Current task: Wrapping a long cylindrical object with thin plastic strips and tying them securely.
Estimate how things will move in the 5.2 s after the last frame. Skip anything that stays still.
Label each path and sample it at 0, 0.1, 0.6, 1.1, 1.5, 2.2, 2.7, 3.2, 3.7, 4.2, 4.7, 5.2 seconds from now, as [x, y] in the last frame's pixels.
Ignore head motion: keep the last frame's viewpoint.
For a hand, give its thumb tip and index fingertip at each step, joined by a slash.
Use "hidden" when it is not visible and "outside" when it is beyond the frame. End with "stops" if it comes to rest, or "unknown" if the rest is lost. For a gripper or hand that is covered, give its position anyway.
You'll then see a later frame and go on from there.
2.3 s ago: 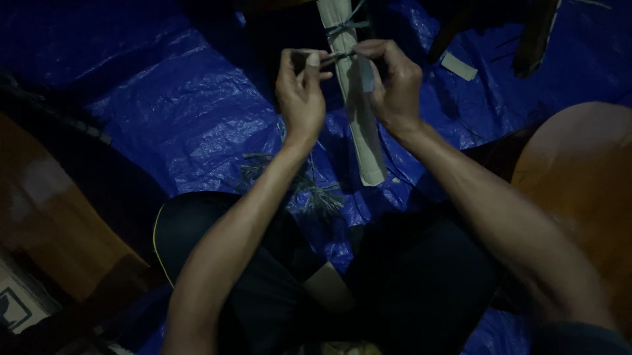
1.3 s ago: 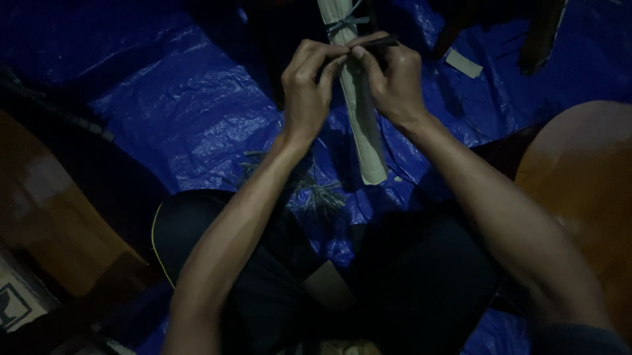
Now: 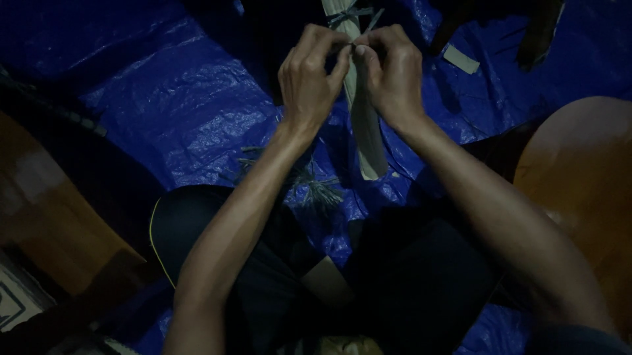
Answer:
bundle of grey-green plastic strips: [304, 183] [304, 183] [304, 183] [304, 183] [304, 183] [304, 183] [289, 177] [300, 171] [285, 129] [279, 126] [286, 140] [263, 144]
thin grey-green plastic strip: hidden hidden hidden hidden hidden hidden hidden hidden hidden [314, 102] [301, 81] [324, 74]
left hand: [347, 47]/[341, 38] [339, 43]/[325, 29] [351, 57]/[343, 49] [350, 53]/[343, 49] [350, 51]/[341, 49] [310, 61]/[303, 49] [313, 181]/[311, 181] [325, 175]/[319, 172] [329, 151]/[321, 151] [334, 154]/[327, 154] [326, 155]/[321, 157] [323, 128]/[320, 120]
right hand: [362, 45]/[361, 43] [362, 48]/[362, 46] [359, 50]/[356, 48] [357, 44]/[353, 41] [364, 35]/[363, 35] [408, 23]/[411, 42] [357, 70]/[362, 83] [307, 135]/[326, 136] [311, 131]/[313, 130] [303, 123]/[305, 130] [360, 58]/[355, 57] [458, 32]/[447, 31]

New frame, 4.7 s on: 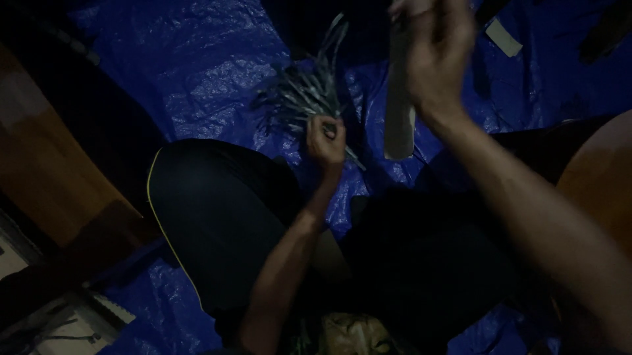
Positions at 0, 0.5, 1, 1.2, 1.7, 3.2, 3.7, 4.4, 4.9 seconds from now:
bundle of grey-green plastic strips: [308, 97] [285, 95] stops
thin grey-green plastic strip: [341, 25] [361, 22] [375, 20] [423, 26] [419, 31] [410, 30] [408, 34] [408, 31] [399, 24]
left hand: [338, 119]/[333, 121] [339, 88]/[336, 78] [371, 31]/[370, 44] [359, 27]/[366, 22] [374, 32]/[372, 25] [402, 35]/[402, 28] [403, 22]/[406, 38] [387, 38]/[386, 33] [364, 17]/[364, 18]
right hand: [422, 6]/[413, 4] outside [423, 36]/[421, 27] [447, 19]/[443, 13] [435, 18]/[426, 13] [418, 32]/[424, 32] [418, 36]/[424, 26] [436, 17]/[440, 20] [425, 19]/[418, 25]

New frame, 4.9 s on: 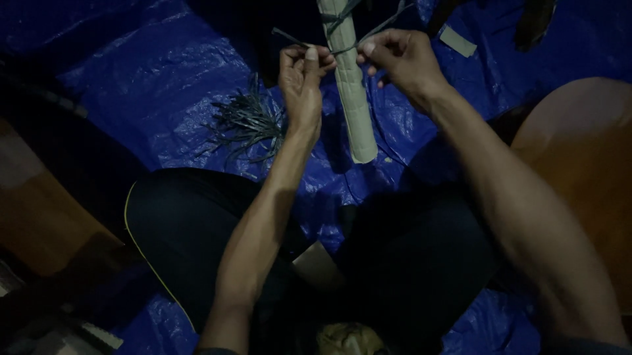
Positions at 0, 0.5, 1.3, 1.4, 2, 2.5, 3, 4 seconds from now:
thin grey-green plastic strip: [345, 50] [345, 50] [362, 35] [357, 38] [357, 44] [347, 52] [343, 39] [344, 44]
left hand: [312, 49]/[314, 49] [312, 49]/[314, 51] [350, 41]/[353, 31] [351, 35]/[352, 26] [349, 54]/[343, 44] [348, 54]/[342, 46] [337, 58]/[314, 45] [348, 60]/[343, 57]
right hand: [365, 43]/[362, 49] [359, 37]/[366, 40] [356, 46]/[353, 38] [355, 48]/[352, 41] [358, 35]/[366, 32] [353, 56]/[355, 42] [360, 46]/[360, 54] [353, 42]/[357, 43]

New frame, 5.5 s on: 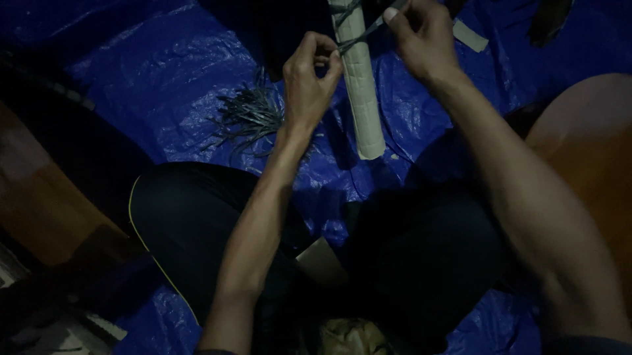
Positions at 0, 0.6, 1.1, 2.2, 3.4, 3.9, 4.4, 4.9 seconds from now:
bundle of grey-green plastic strips: [255, 113] [263, 125] [264, 125] [272, 95] [278, 95] [262, 109] [264, 99] [264, 99]
thin grey-green plastic strip: hidden hidden hidden hidden [306, 68] [385, 51] [381, 53] [337, 61]
left hand: [337, 52]/[332, 47] [297, 137]/[288, 133] [300, 134]/[294, 132] [291, 104]/[289, 97] [308, 116]/[303, 92] [279, 111]/[276, 109] [315, 83]/[317, 76] [330, 64]/[338, 61]
right hand: [389, 10]/[395, 26] [348, 55]/[354, 63] [304, 102]/[323, 102] [316, 80]/[317, 77] [317, 57]/[318, 65] outside [393, 54]/[390, 53] [383, 62]/[383, 59]

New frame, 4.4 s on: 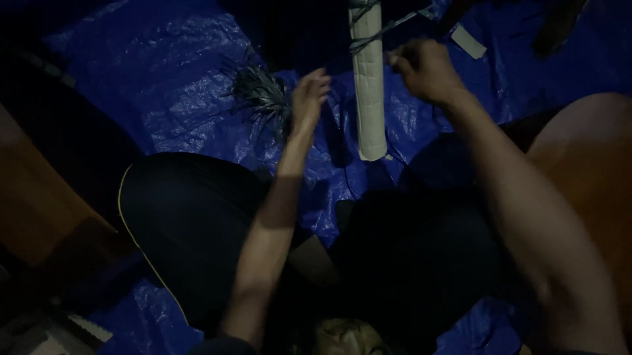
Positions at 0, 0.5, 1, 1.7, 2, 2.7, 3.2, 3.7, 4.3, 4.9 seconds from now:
thin grey-green plastic strip: [389, 55] [344, 59] [379, 61] [368, 75] [368, 77] [379, 74] [374, 74] [375, 77] [378, 64] [373, 63]
left hand: [318, 79]/[319, 72] [336, 62]/[343, 59] [323, 73]/[328, 67] [350, 85]/[351, 76] [356, 95]/[356, 84] [377, 76]/[380, 64] [364, 79]/[364, 79] [365, 68]/[362, 66] [376, 59]/[374, 64] [362, 67]/[367, 67]
right hand: [401, 58]/[398, 56] [391, 65]/[391, 61] [407, 54]/[394, 56] [386, 74]/[386, 69] [384, 73]/[383, 65] [375, 80]/[366, 73] [386, 62]/[381, 65] [382, 67]/[381, 53] [387, 58]/[398, 53] [390, 65]/[398, 58]

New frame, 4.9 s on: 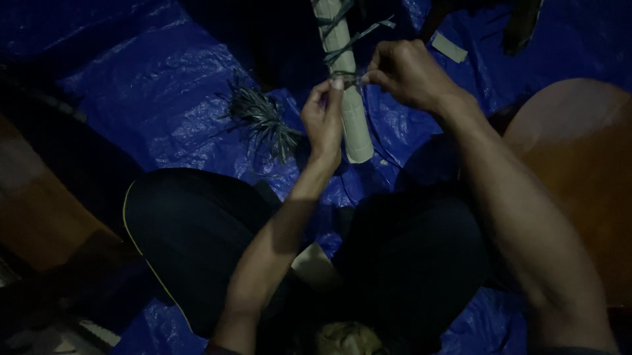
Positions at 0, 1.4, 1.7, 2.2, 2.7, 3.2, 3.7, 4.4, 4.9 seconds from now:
thin grey-green plastic strip: [350, 79] [344, 85] [336, 81] [347, 79] [345, 73] [347, 82] [347, 81] [348, 84] [351, 76]
left hand: [340, 83]/[346, 83] [349, 83]/[346, 75] [344, 75]/[339, 77] [340, 94]/[335, 94] [358, 73]/[346, 61] [338, 93]/[339, 88] [345, 83]/[344, 74] [340, 76]/[341, 69] [344, 76]/[344, 72]
right hand: [364, 79]/[372, 72] [350, 70]/[358, 70] [352, 78]/[350, 69] [354, 73]/[356, 69] [352, 82]/[348, 75] [351, 70]/[349, 76] [349, 83]/[350, 78] [367, 73]/[365, 65] [364, 72]/[368, 71]

